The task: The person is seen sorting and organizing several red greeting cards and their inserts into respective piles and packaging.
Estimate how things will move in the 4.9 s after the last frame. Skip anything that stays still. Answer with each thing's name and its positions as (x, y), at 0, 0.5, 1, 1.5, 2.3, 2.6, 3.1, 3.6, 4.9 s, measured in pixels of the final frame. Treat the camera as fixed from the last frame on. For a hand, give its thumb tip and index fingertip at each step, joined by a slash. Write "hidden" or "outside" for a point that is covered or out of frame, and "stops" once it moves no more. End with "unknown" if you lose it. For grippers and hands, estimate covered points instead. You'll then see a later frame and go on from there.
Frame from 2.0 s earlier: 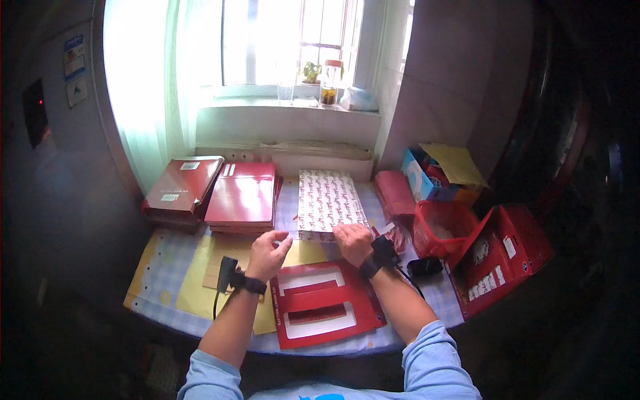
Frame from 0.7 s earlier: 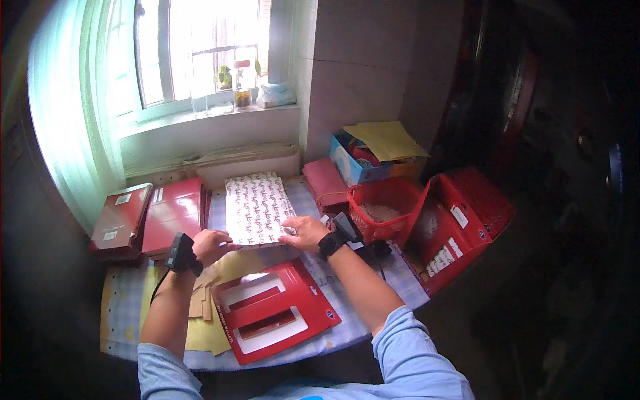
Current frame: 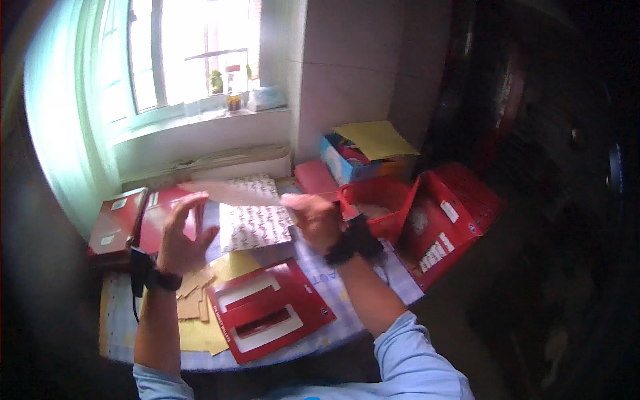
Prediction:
white card with red bow pattern: (240, 194) (271, 245) (272, 299) (260, 331) (247, 313) (244, 312) (225, 326) (237, 323) (271, 311)
left hand: (216, 230)/(206, 200) (190, 218)/(207, 211) (245, 292)/(256, 288) (233, 307)/(248, 301) (178, 315)/(216, 284) (193, 329)/(236, 290) (250, 346)/(221, 298) (227, 326)/(247, 291) (258, 314)/(225, 282)
right hand: (290, 212)/(284, 203) (337, 217)/(327, 210) (298, 259)/(293, 253) (297, 332)/(291, 318) (288, 294)/(285, 282) (283, 302)/(282, 288) (273, 337)/(266, 323) (279, 335)/(271, 302) (286, 318)/(276, 283)

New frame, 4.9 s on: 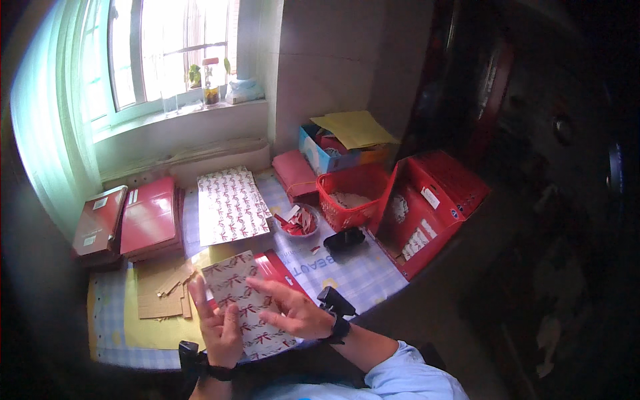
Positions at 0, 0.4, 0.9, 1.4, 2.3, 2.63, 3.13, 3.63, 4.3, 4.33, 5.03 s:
white card with red bow pattern: (248, 305) (256, 291) (256, 291) (256, 297) (256, 316) (265, 307) (261, 311) (180, 272) (174, 257) (174, 257) (142, 253)
white card with red bow pattern: (232, 206) (232, 206) (232, 206) (232, 206) (232, 206) (232, 206) (232, 206) (232, 206) (227, 205) (226, 205) (229, 178)
left hand: (236, 309)/(201, 277) (249, 323)/(225, 287) (265, 337)/(268, 310) (245, 318)/(235, 284) (231, 309)/(233, 280) (242, 313)/(227, 273) (253, 336)/(225, 292) (192, 295)/(195, 272) (176, 269)/(177, 251) (177, 269)/(178, 252) (154, 268)/(153, 252)
right hand: (265, 312)/(252, 276) (272, 305)/(260, 267) (274, 305)/(260, 266) (273, 309)/(257, 271) (271, 327)/(250, 284) (280, 317)/(267, 272) (277, 320)/(263, 280) (269, 253)/(270, 234) (258, 235)/(258, 219) (259, 235)/(258, 219) (301, 178)/(299, 171)

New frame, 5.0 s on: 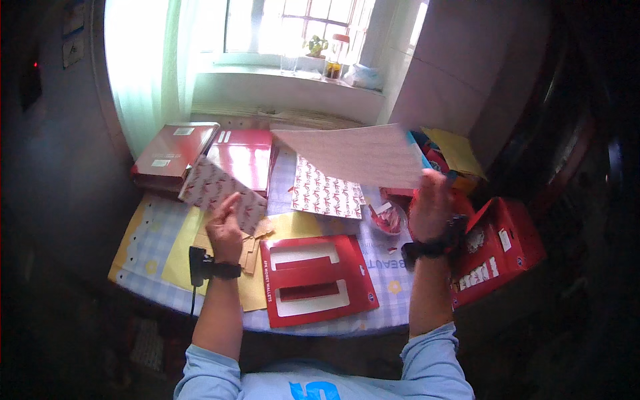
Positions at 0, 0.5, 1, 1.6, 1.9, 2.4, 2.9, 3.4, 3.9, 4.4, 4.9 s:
white card with red bow pattern: (223, 194) (288, 213) (298, 235) (275, 227) (260, 241) (283, 236) (282, 236) (280, 252) (296, 261) (299, 278) hidden
white card with red bow pattern: (355, 155) (337, 265) (314, 298) (319, 264) (304, 269) (310, 279) (310, 293) (330, 279) (317, 271) (317, 287) (310, 287)
left hand: (230, 212)/(236, 196) (279, 238)/(308, 247) (286, 266)/(302, 263) (226, 268)/(295, 252) (302, 292)/(308, 263) (298, 279)/(310, 271) (279, 254)/(297, 252) (305, 284)/(307, 290) (319, 306)/(289, 265) (300, 285)/(307, 273) (285, 250)/(300, 255)
right hand: (420, 180)/(418, 173) (401, 199)/(399, 199) (350, 302)/(351, 294) (363, 259)/(363, 254) (344, 284)/(347, 268) (328, 297)/(335, 274) (332, 308)/(321, 305) (348, 293)/(340, 286) (331, 303)/(335, 279) (334, 296)/(332, 282) (322, 303)/(323, 300)

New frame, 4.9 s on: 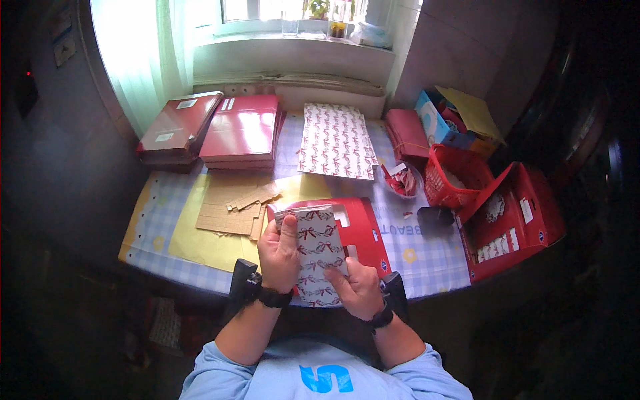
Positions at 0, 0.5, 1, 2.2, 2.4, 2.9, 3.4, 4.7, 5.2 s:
white card with red bow pattern: hidden hidden hidden (319, 232) (318, 220) (299, 182) (291, 193) (296, 191) (297, 193)
white card with red bow pattern: (314, 256) (314, 235) (329, 228) (339, 228) (336, 215) (314, 180) (299, 191) (305, 190) (306, 191)
left hand: (288, 215)/(305, 221) (299, 241)/(307, 240) (317, 252)/(321, 243) (337, 252)/(324, 204) (335, 239)/(321, 198) (320, 198)/(309, 166) (305, 197)/(301, 181) (310, 198)/(307, 178) (310, 197)/(310, 179)
right hand: (330, 273)/(331, 270) (336, 265)/(331, 263) (356, 254)/(342, 255) (356, 249)/(363, 224) (335, 260)/(345, 227) (315, 243)/(322, 210) (413, 184)/(417, 182) (408, 131)/(417, 133) (413, 161)/(417, 147)

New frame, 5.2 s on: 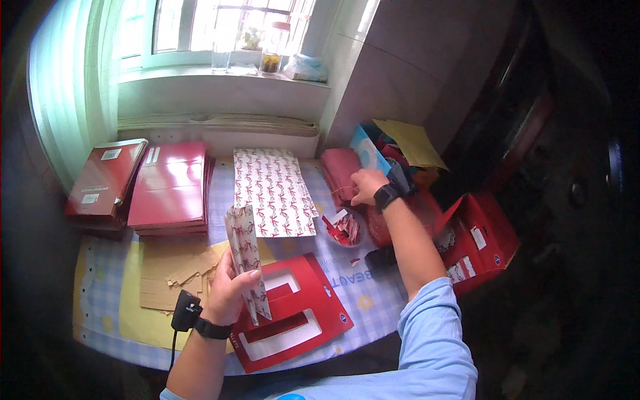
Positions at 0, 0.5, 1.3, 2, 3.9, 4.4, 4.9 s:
red envelope: (342, 172) (342, 172) (342, 172) (342, 172) (337, 170) (339, 168) (347, 133)
right hand: (354, 201)/(356, 186) (353, 196)/(354, 188) (339, 166)/(350, 166) (343, 164)/(352, 161) (343, 157)/(348, 150) (348, 160)/(352, 156) (364, 127)/(363, 117)

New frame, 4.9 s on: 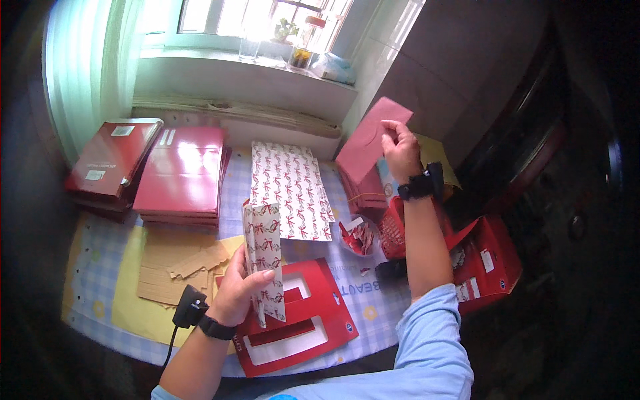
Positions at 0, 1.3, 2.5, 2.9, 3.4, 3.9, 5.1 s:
white card with red bow pattern: (252, 262) (252, 263) (253, 274) (254, 277) (261, 271) (280, 261) (280, 264)
red envelope: (372, 140) (272, 260) (266, 267) (272, 268) (274, 250) (284, 241) hidden
left hand: (271, 272)/(267, 241) (272, 277)/(265, 238) (266, 279)/(271, 252) (268, 283)/(278, 252) (266, 283)/(267, 243) (267, 277)/(263, 251) (269, 267)/(272, 255)
right hand: (388, 136)/(388, 125) (276, 259)/(294, 212) (280, 292)/(274, 258) (284, 287)/(282, 255) (279, 297)/(300, 250) (290, 280)/(287, 253) (290, 271)/(283, 254)

